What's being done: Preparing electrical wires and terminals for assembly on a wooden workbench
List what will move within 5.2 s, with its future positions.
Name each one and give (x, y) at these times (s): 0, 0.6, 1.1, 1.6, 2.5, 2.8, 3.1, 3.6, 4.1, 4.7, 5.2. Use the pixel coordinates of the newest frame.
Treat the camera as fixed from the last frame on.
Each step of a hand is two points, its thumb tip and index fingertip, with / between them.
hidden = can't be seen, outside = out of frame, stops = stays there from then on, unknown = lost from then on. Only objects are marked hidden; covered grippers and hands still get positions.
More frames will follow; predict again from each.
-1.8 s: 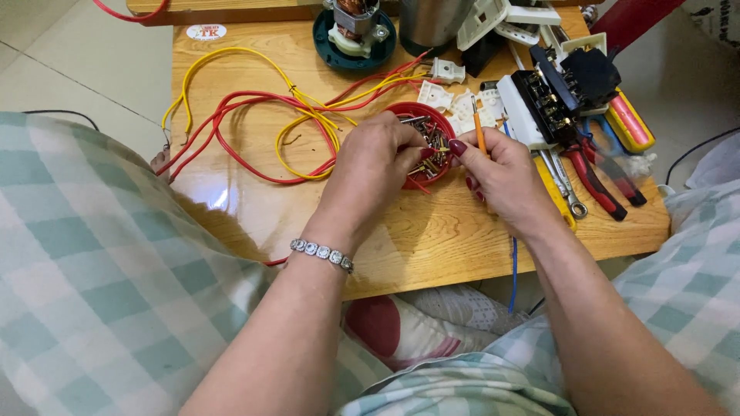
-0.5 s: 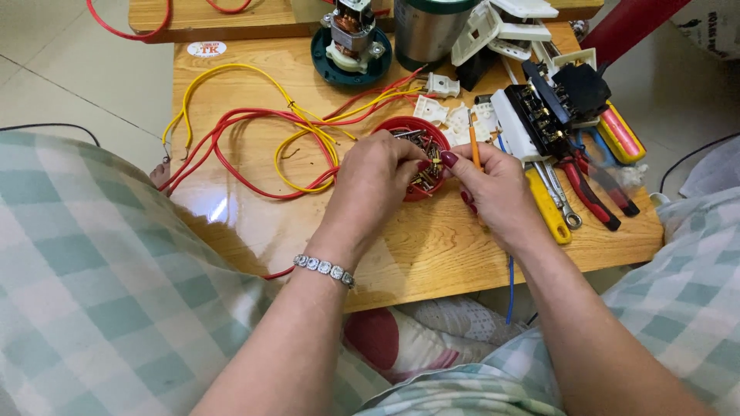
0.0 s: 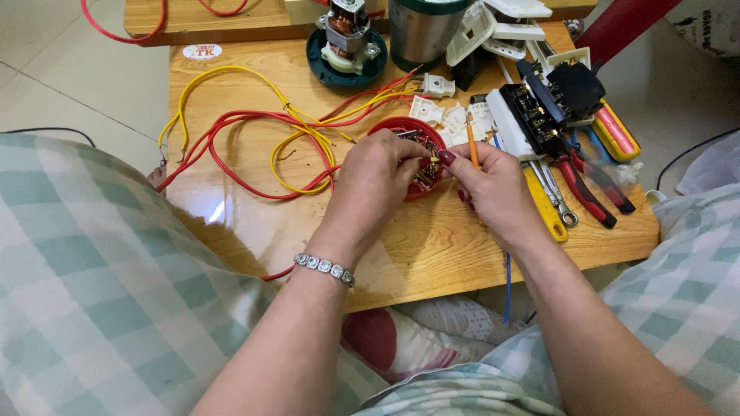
orange tester screwdriver: (474, 157) (475, 159) (477, 158) (472, 157) (475, 156) (477, 156) (474, 158) (454, 155) (428, 162) (426, 164) (420, 159)
red electrical cable: (227, 168) (224, 169) (227, 167) (225, 167) (226, 166) (226, 167) (224, 170) (212, 176) stops
small brass plug pin: (435, 159) (431, 161) (435, 158) (427, 156) (434, 159) (436, 156) (432, 157) (397, 116) (390, 107) (394, 111) (395, 113)
left hand: (414, 165)/(426, 157) (415, 164)/(423, 157) (414, 164)/(428, 156) (403, 165)/(416, 156) (414, 168)/(428, 156) (415, 164)/(426, 155) (422, 165)/(430, 159) (383, 130)/(389, 123) (375, 127)/(384, 124) (381, 128)/(386, 129) (385, 129)/(390, 129)
right hand: (447, 157)/(444, 163) (445, 163)/(444, 163) (448, 154)/(447, 161) (441, 154)/(439, 158) (449, 158)/(448, 166) (445, 156)/(446, 165) (444, 158)/(445, 165) (446, 177)/(438, 139) (428, 177)/(425, 157) (427, 179)/(423, 157) (427, 167)/(420, 151)

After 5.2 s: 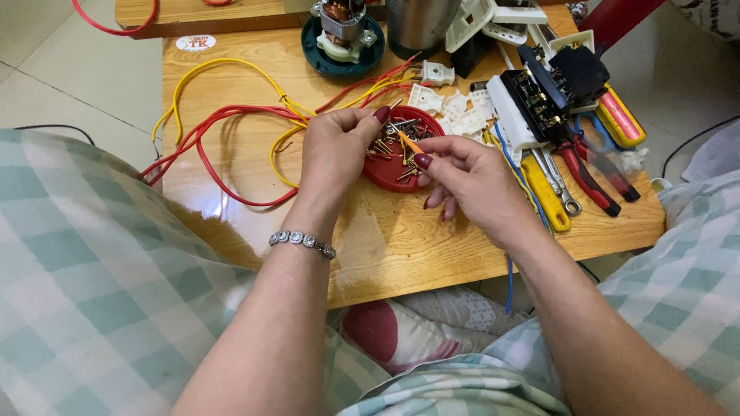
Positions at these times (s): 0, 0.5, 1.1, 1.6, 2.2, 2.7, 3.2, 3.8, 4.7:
orange tester screwdriver: (419, 151) (428, 157) (427, 156) (431, 159) (430, 159) (428, 154) (424, 147) (427, 150) (427, 154)
right hand: (425, 160)/(419, 144) (429, 171)/(428, 152) (430, 167)/(427, 154) (426, 175)/(424, 151) (429, 168)/(420, 156) (437, 155)/(422, 159) (438, 156)/(428, 142) (446, 162)/(434, 145) (438, 164)/(428, 146)

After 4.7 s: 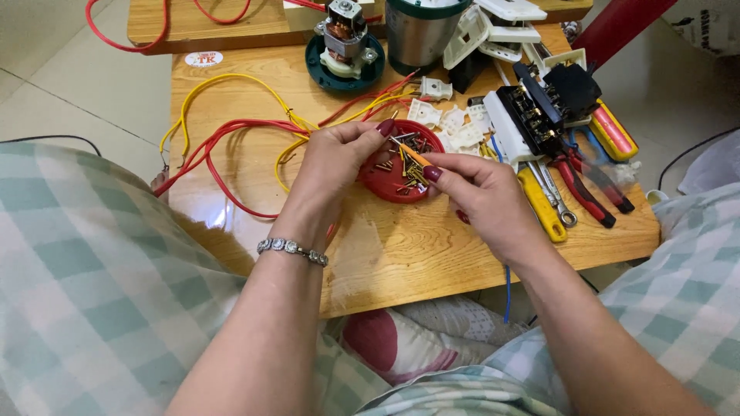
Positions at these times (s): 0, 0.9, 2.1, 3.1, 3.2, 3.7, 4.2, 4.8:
orange tester screwdriver: (425, 165) (436, 182) (429, 173) (425, 171) (420, 166) (427, 180) (412, 161) (425, 179)
right hand: (436, 175)/(427, 157) (437, 169)/(421, 173) (436, 176)/(416, 173) (422, 178)/(419, 164) (427, 178)/(421, 164) (430, 170)/(413, 174) (422, 167)/(408, 165) (428, 171)/(408, 179)

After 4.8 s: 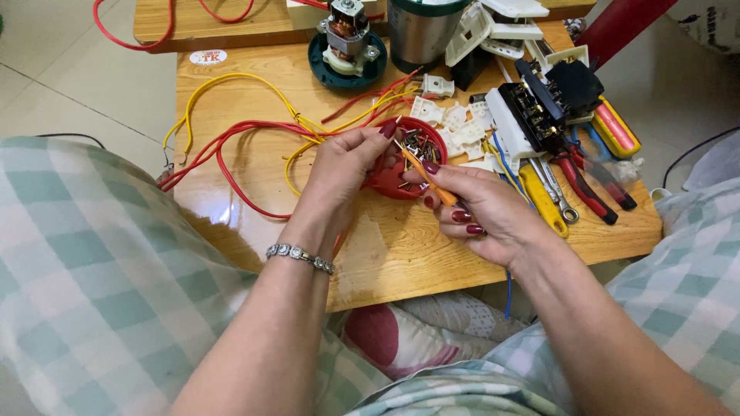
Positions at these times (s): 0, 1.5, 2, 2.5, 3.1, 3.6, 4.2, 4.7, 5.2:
orange tester screwdriver: (429, 178) (482, 143) (479, 140) (484, 144) (490, 140) (479, 151) (466, 156) (465, 159) (461, 163)
small brass plug pin: (398, 120) (434, 151) (433, 153) (438, 154) (427, 142) (416, 127) (431, 126) (423, 134) (414, 143)
left hand: (385, 139)/(391, 137) (428, 166)/(436, 150) (426, 166)/(437, 148) (418, 165)/(426, 155) (409, 164)/(414, 152) (400, 157)/(405, 147) (410, 162)/(415, 150) (399, 144)/(386, 136) (393, 181)/(398, 179)
right hand: (432, 169)/(412, 177) (456, 139)/(458, 148) (456, 137)/(457, 147) (462, 139)/(461, 148) (472, 137)/(469, 143) (459, 155)/(455, 153) (444, 157)/(443, 161) (445, 167)/(438, 168) (442, 175)/(438, 171)

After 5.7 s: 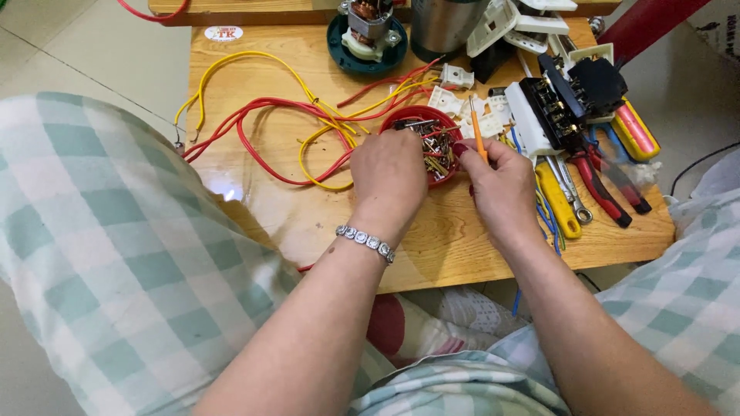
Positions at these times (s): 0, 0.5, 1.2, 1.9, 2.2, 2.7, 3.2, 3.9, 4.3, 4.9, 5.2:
orange tester screwdriver: (481, 148) (476, 145) (496, 142) (489, 148) (491, 146) (490, 146) (492, 146) (496, 148) stops
left hand: (403, 155)/(407, 157) (415, 155)/(413, 146) (427, 144)/(439, 135) (436, 153)/(444, 134) (436, 147)/(442, 140) (437, 142)/(439, 138) (437, 146)/(438, 143) (435, 147)/(433, 148) (435, 151)/(434, 150) (415, 144)/(428, 136) (427, 150)/(431, 143)
right hand: (461, 157)/(454, 149) (458, 153)/(454, 143) (473, 136)/(474, 134) (464, 150)/(465, 145) (463, 147)/(466, 144) (464, 148)/(466, 143) (463, 147)/(468, 145) (463, 148)/(472, 145) (466, 146)/(473, 144) stops

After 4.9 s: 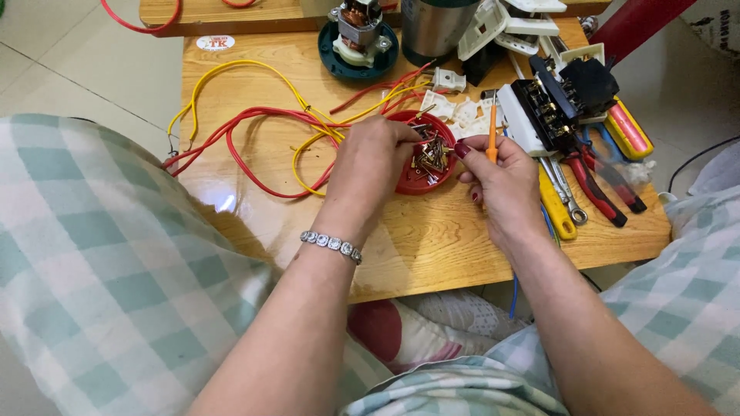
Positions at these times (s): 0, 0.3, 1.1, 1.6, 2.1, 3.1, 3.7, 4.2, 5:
orange tester screwdriver: (491, 151) (493, 151) (495, 150) (500, 149) (502, 149) (505, 149) (504, 147) (493, 147) (434, 148)
small brass plug pin: (450, 150) (450, 147) (451, 153) (457, 147) (458, 147) (464, 145) (463, 145) (454, 140) (413, 97)
left hand: (408, 150)/(422, 142) (420, 156)/(425, 148) (430, 158)/(435, 151) (424, 153)/(436, 140) (426, 156)/(440, 147) (427, 154)/(439, 146) (428, 150)/(438, 142) (438, 152)/(439, 147) (400, 116)/(405, 114)
right hand: (462, 151)/(467, 145) (465, 150)/(468, 145) (467, 150)/(473, 141) (474, 145)/(480, 138) (476, 145)/(481, 139) (482, 145)/(487, 138) (480, 144)/(485, 137) (465, 144)/(471, 135) (436, 159)/(432, 139)

